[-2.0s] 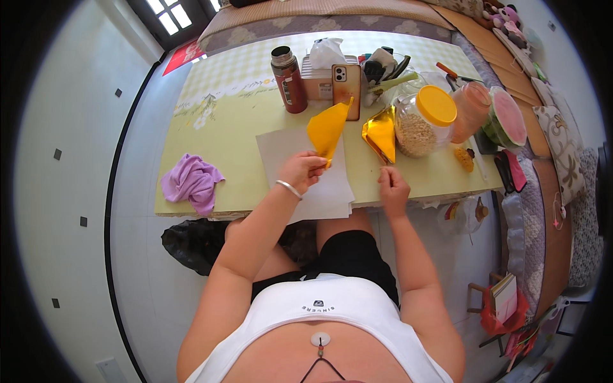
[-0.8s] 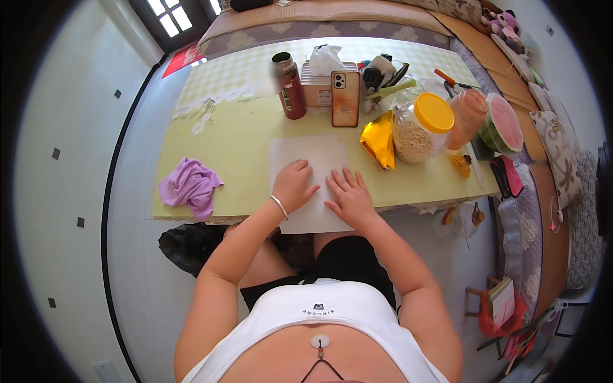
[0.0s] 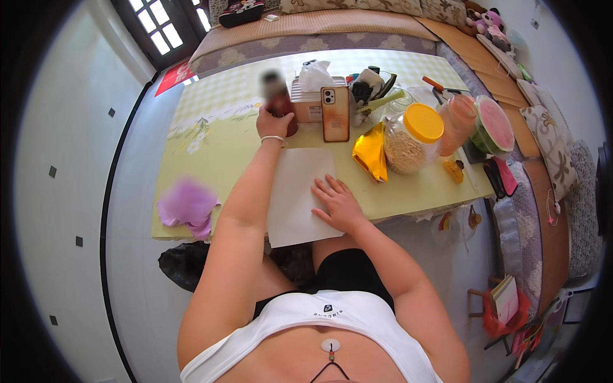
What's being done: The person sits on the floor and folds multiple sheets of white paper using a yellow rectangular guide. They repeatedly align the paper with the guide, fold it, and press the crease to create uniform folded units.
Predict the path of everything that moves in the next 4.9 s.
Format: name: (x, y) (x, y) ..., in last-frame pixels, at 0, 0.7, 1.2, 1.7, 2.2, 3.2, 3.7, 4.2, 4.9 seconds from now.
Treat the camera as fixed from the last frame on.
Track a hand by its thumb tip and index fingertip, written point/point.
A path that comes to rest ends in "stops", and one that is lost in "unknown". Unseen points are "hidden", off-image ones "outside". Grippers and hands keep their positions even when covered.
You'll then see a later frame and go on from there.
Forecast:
red thermos bottle: (280, 104) (344, 126) (350, 124) stops
left hand: (293, 113)/(271, 106) (351, 144)/(340, 126) (355, 142)/(344, 122) (314, 177)/(305, 149) (305, 181)/(295, 156) (286, 248)/(285, 219) (274, 210)/(274, 207) (275, 209)/(260, 196) (274, 208)/(260, 193)
right hand: (315, 210)/(314, 187) (317, 209)/(317, 187) (316, 208)/(317, 186) (318, 208)/(317, 185) (319, 192)/(331, 168) (341, 238)/(331, 219) (331, 205)/(333, 201) (327, 186)/(333, 188) (331, 185)/(336, 181)

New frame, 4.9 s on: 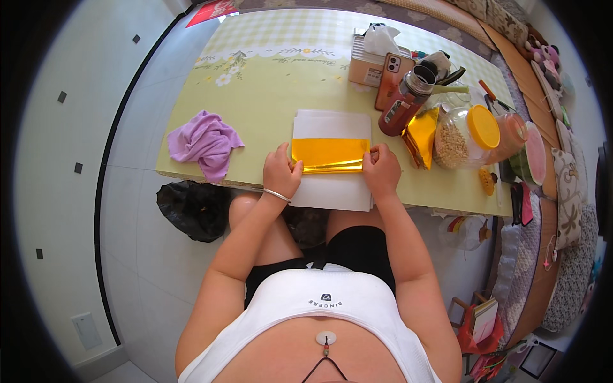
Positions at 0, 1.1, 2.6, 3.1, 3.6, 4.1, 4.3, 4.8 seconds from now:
gold and white foil sheet: (330, 155) (331, 156) (331, 156) (332, 164) (338, 172) stops
left hand: (298, 164)/(287, 144) (302, 162)/(298, 135) (293, 148)/(294, 147) (300, 156)/(298, 157) (305, 166)/(298, 167) (304, 171)/(296, 166) (307, 172)/(301, 168) (307, 167)/(299, 165)
right hand: (366, 154)/(371, 151) (370, 170)/(376, 151) (366, 144)/(364, 146) (370, 158)/(371, 163) (374, 172)/(379, 176) (372, 160)/(376, 161) (372, 163)/(375, 166) (375, 165)/(373, 169)

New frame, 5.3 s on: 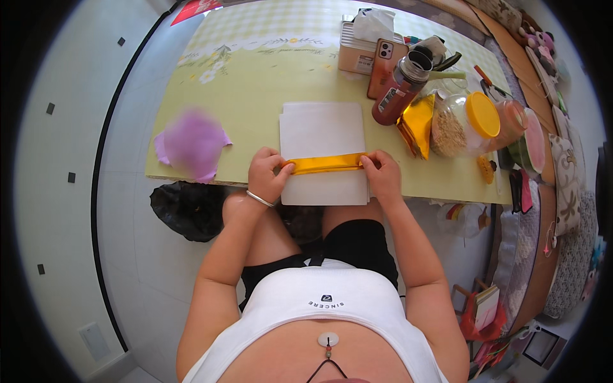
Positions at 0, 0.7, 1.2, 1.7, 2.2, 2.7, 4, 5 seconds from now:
gold and white foil sheet: (326, 164) (325, 169) (326, 170) (325, 169) (325, 172) (325, 175) (324, 176) (329, 171)
left hand: (290, 166)/(284, 165) (291, 170)/(282, 168) (291, 169)/(282, 167) (291, 170)/(281, 170) (292, 173)/(282, 173) (294, 183)/(282, 178) (286, 167)/(272, 163) (322, 181)/(319, 174)
right hand: (363, 157)/(366, 160) (363, 166)/(369, 168) (360, 169)/(364, 169) (360, 166)/(362, 171) (361, 170)/(365, 174) (360, 171)/(364, 174) (321, 207)/(321, 175) (352, 178)/(352, 178)

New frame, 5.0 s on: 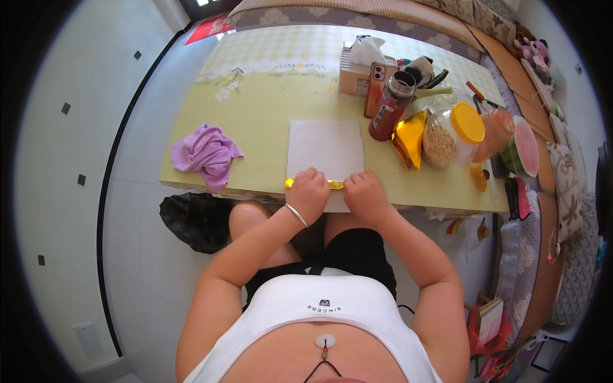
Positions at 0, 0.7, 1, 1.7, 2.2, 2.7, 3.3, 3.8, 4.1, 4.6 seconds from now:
gold and white foil sheet: (329, 184) (317, 180) (321, 174) (323, 182) (323, 183) (321, 177) (322, 178) (322, 178) (322, 181) (321, 173)
left hand: (323, 193)/(320, 186) (301, 163)/(309, 164) (337, 224)/(326, 180) (298, 205)/(302, 201) (301, 192)/(297, 190) (322, 201)/(322, 178) (332, 213)/(328, 182) (332, 214)/(328, 182) (317, 220)/(308, 182) (295, 184)/(297, 173)
right hand: (350, 191)/(350, 190) (353, 194)/(341, 178) (339, 198)/(336, 180) (341, 209)/(343, 209) (346, 191)/(349, 187) (348, 177)/(355, 175) (355, 173)/(362, 175) (349, 174)/(359, 158) (336, 209)/(339, 176) (352, 190)/(349, 174)

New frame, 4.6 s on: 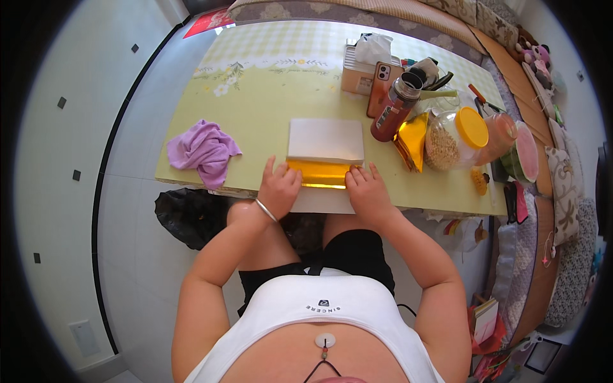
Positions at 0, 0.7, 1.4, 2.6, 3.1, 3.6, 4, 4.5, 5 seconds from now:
gold and white foil sheet: (322, 172) (317, 155) (317, 156) (322, 174) (323, 173) (322, 172) (324, 174) (329, 178) (328, 178)
left hand: (295, 183)/(297, 172) (323, 173)/(316, 175) (321, 175)/(314, 178) (301, 186)/(297, 182) (307, 180)/(295, 180) (296, 186)/(296, 174) (310, 192)/(306, 181) (315, 183)/(314, 175) (305, 194)/(304, 181)
right hand: (353, 190)/(350, 174) (342, 175)/(348, 161) (318, 206)/(327, 171) (325, 191)/(332, 189) (327, 191)/(332, 189) (325, 190)/(316, 174) (329, 185)/(322, 164) (331, 175)/(319, 161) (351, 180)/(346, 155)

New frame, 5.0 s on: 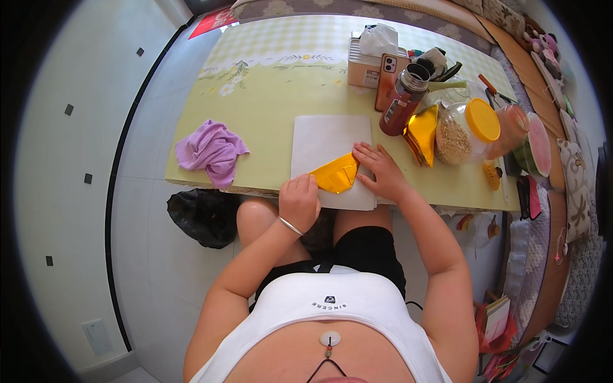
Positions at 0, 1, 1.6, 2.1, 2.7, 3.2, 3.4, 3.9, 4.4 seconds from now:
gold and white foil sheet: (336, 174) (330, 158) (331, 159) (412, 145) (419, 128) (421, 134) stops
gold and white foil sheet: (330, 156) (330, 156) (330, 156) (366, 162) (354, 159) (350, 164) (333, 164) (325, 168) (325, 159)
left hand: (313, 191)/(312, 178) (298, 168)/(296, 164) (297, 167)/(296, 163) (388, 167)/(387, 165) (419, 145)/(417, 152) (322, 205)/(325, 166) (305, 217)/(313, 181) (296, 218)/(311, 181) (299, 186)/(300, 180)
right hand: (360, 175)/(354, 150) (362, 159)/(362, 156) (367, 161)/(365, 157) (374, 185)/(363, 168) (350, 180)/(351, 163) (345, 180)/(346, 159) (339, 199)/(339, 161) (366, 214)/(353, 180) (362, 185)/(362, 176)

